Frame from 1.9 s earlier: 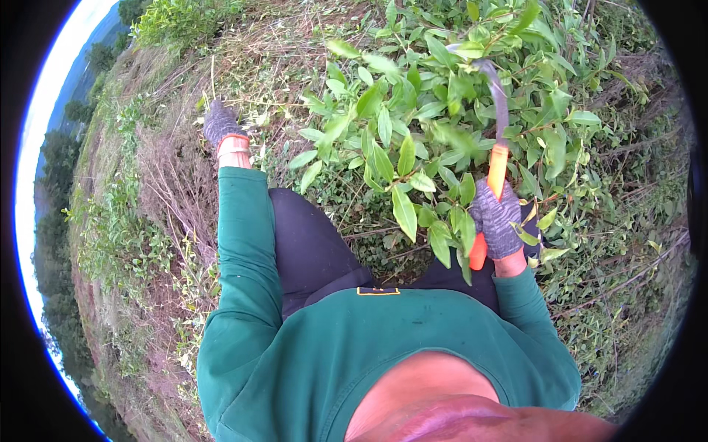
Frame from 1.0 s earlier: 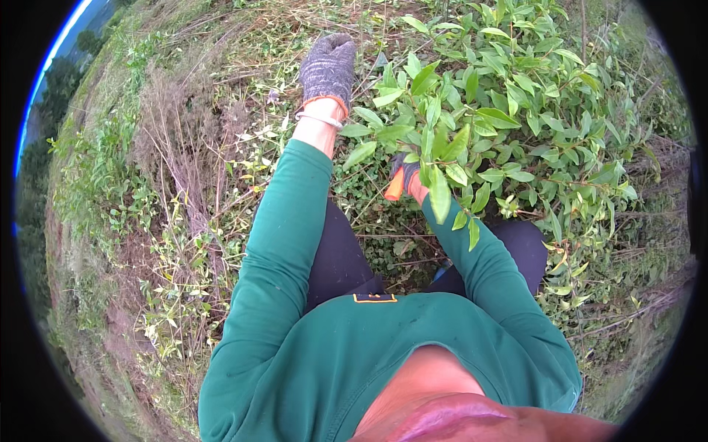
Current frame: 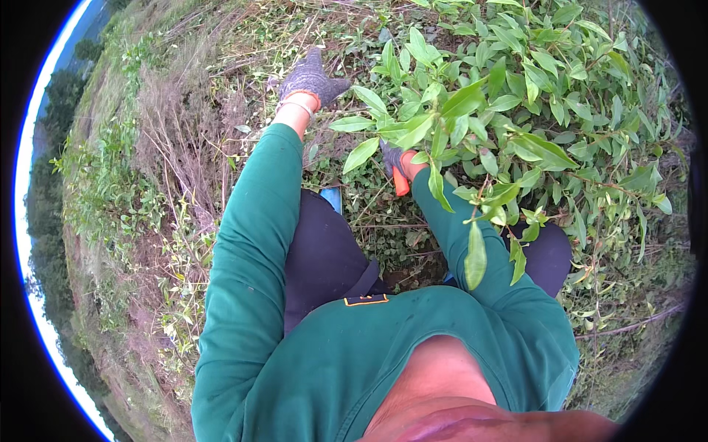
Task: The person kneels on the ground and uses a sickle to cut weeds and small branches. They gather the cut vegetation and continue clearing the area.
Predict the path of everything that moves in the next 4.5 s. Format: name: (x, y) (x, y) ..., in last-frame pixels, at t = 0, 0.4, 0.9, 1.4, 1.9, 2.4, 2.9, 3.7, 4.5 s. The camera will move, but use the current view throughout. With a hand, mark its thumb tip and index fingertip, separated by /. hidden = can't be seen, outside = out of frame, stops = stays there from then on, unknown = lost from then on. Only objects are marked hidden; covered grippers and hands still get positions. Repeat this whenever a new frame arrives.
sickle with orange handle: (397, 168) (409, 155) (381, 168) (386, 150) (382, 149) (408, 150) (355, 187) (370, 201) (424, 177)
small handful of thin weeds: hidden hidden hidden hidden (354, 113) (375, 117) (282, 120) (204, 192) hidden
left hand: (343, 86)/(312, 54) (328, 136)/(324, 129) (335, 124)/(332, 116) (362, 149)/(360, 139) (370, 141)/(369, 131) (351, 131)/(355, 122) (265, 88)/(266, 83) (191, 204)/(184, 209) (412, 157)/(406, 137)
right hand: (395, 148)/(395, 156) (400, 164)/(397, 173) (369, 185)/(376, 197) (382, 160)/(384, 169) (375, 174)/(378, 182) (398, 149)/(399, 156) (339, 211)/(347, 220) (370, 214)/(375, 218) (408, 208)/(412, 214)

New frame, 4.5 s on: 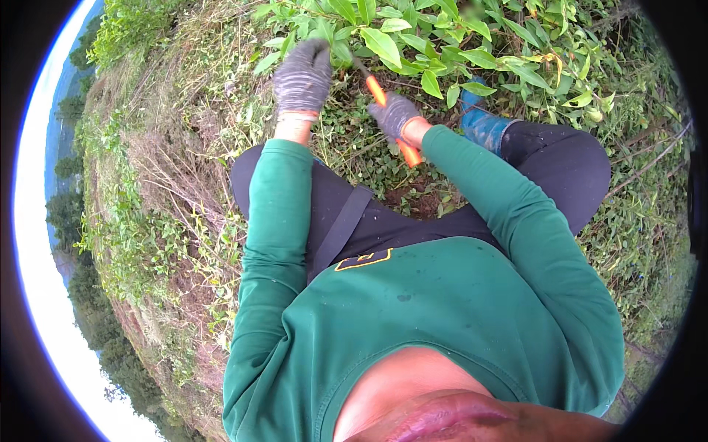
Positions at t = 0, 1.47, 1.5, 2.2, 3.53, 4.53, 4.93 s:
sickle with orange handle: (373, 84) (415, 91) (407, 96) (386, 116) (397, 100) (378, 82) (349, 125)
bunch of green weeds with roots: hidden (347, 109) (347, 109) (316, 100) (248, 126) hidden hidden
clump of leafy weeds: hidden hidden hidden hidden hidden (332, 78) (296, 102)
left hand: (330, 59)/(321, 51) (355, 121)/(349, 119) (354, 119)/(348, 117) (321, 109)/(317, 111) (211, 123)/(208, 127) (338, 111)/(344, 82) (319, 95)/(318, 86)
right hand: (371, 117)/(381, 123) (419, 111)/(426, 122) (411, 115)/(417, 126) (384, 129)/(394, 139) (409, 122)/(423, 125) (370, 103)/(374, 108) (345, 137)/(356, 145)

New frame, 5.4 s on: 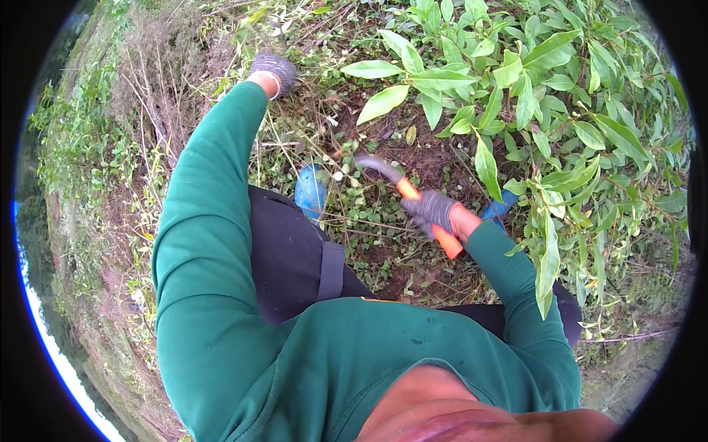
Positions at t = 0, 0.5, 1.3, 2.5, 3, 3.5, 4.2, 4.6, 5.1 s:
sickle with orange handle: (405, 187) (401, 155) (353, 155) (393, 122) (508, 189) (600, 302) (590, 291) (572, 250) (572, 244)
clump of leafy weeds: (285, 63) (268, 79) (291, 35) hidden hidden hidden hidden hidden hidden
left hand: (283, 84)/(286, 78) (251, 72)/(248, 68) (318, 115)/(343, 88) (153, 182)/(151, 181) (259, 94)/(258, 63) (408, 151)/(403, 134) (411, 142)/(429, 113) (460, 194)/(473, 132) (548, 172)/(549, 157)
right hand: (402, 202)/(416, 215) (391, 169)/(399, 182) (342, 172)/(350, 182) (378, 136)/(384, 149) (515, 231)/(524, 214) (589, 305)/(589, 308) (576, 286)/(568, 286) (557, 261)/(554, 249) (555, 265)/(551, 248)

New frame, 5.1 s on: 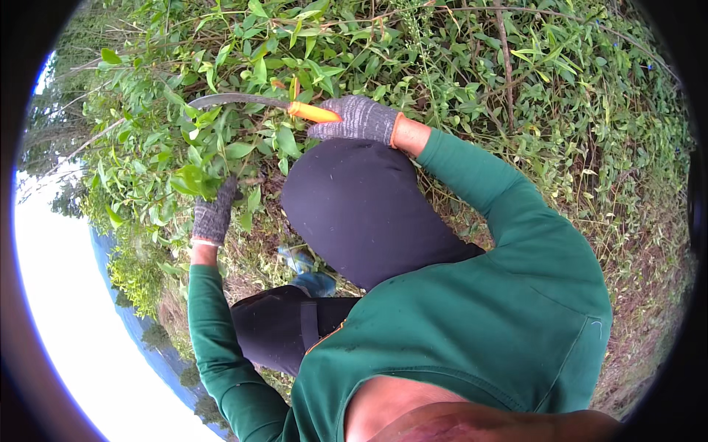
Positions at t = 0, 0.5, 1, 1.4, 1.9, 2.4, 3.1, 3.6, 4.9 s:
sickle with orange handle: (295, 109) (356, 83) (565, 101) (550, 113) (496, 45) (480, 85) (517, 81) outside (458, 196)
bundle of tall dry weed stalks: hidden hidden hidden hidden hidden (507, 51) (507, 51) (507, 51) outside
left hand: (232, 187)/(230, 175) (291, 148)/(282, 135) (299, 138)/(296, 127) (289, 144)/(282, 129) (342, 165)/(343, 133) (387, 185)/(410, 159) (462, 190)/(466, 166) (479, 51)/(467, 38) outside
right hand: (312, 138)/(317, 124) (370, 107)/(375, 107) (561, 132)/(548, 136) (569, 145)/(554, 148) (494, 80)/(501, 84) (502, 113)/(514, 103) (528, 122)/(543, 106) (538, 10)/(533, 25) (449, 224)/(458, 221)

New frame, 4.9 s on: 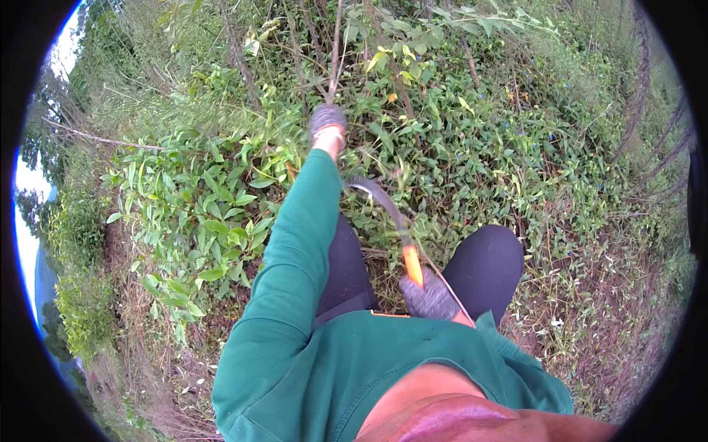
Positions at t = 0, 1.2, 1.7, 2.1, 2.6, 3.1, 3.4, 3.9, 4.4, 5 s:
sickle with orange handle: (409, 252) (371, 172) (390, 205) (374, 96) (303, 134) (341, 169) (388, 225) (406, 193) (406, 193) (421, 185)
bundle of tall dry weed stalks: (335, 61) (352, 47) (312, 53) (334, 45) (252, 63) (287, 48) (243, 44) (89, 139) hidden hidden
left hand: (338, 104)/(336, 113) (359, 122)/(344, 121) (303, 123)/(296, 130) (323, 125)/(312, 128) (245, 121)/(226, 122) (296, 99)/(285, 96) (232, 102)/(226, 103) (76, 288)/(70, 276) (144, 383)/(136, 391) (310, 160)/(297, 126)
right hand: (405, 273)/(411, 272) (366, 192)/(374, 197) (390, 233)/(396, 236) (363, 113)/(368, 121) (307, 155)/(311, 165) (345, 195)/(354, 201) (396, 253)/(403, 254) (405, 221)/(411, 225) (404, 221)/(411, 227) (415, 211)/(420, 214)

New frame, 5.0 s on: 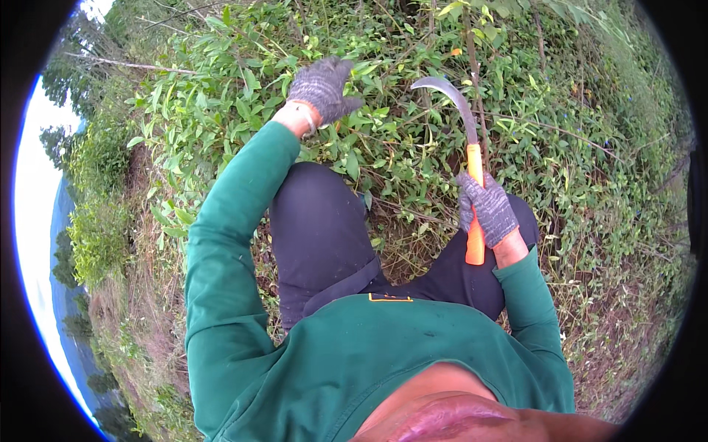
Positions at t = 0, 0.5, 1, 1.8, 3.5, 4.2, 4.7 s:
sickle with orange handle: (473, 151) (397, 96) (388, 153) (400, 126) (462, 118) (438, 124) (382, 159)
leafy green vine stems: (341, 66) (341, 66) (307, 80) (294, 77) (350, 80) (339, 119) (343, 102)
left hand: (356, 100)/(348, 63) (338, 90)/(303, 94) (334, 111)/(320, 109) (309, 114)/(303, 112) (291, 19)/(296, 23) (310, 137)/(307, 138) (353, 131)/(317, 110)
right hand: (462, 178)/(466, 183) (389, 113)/(392, 123) (387, 180)/(394, 184) (407, 147)/(421, 144) (454, 141)/(457, 148) (426, 139)/(430, 148) (376, 175)/(383, 185)

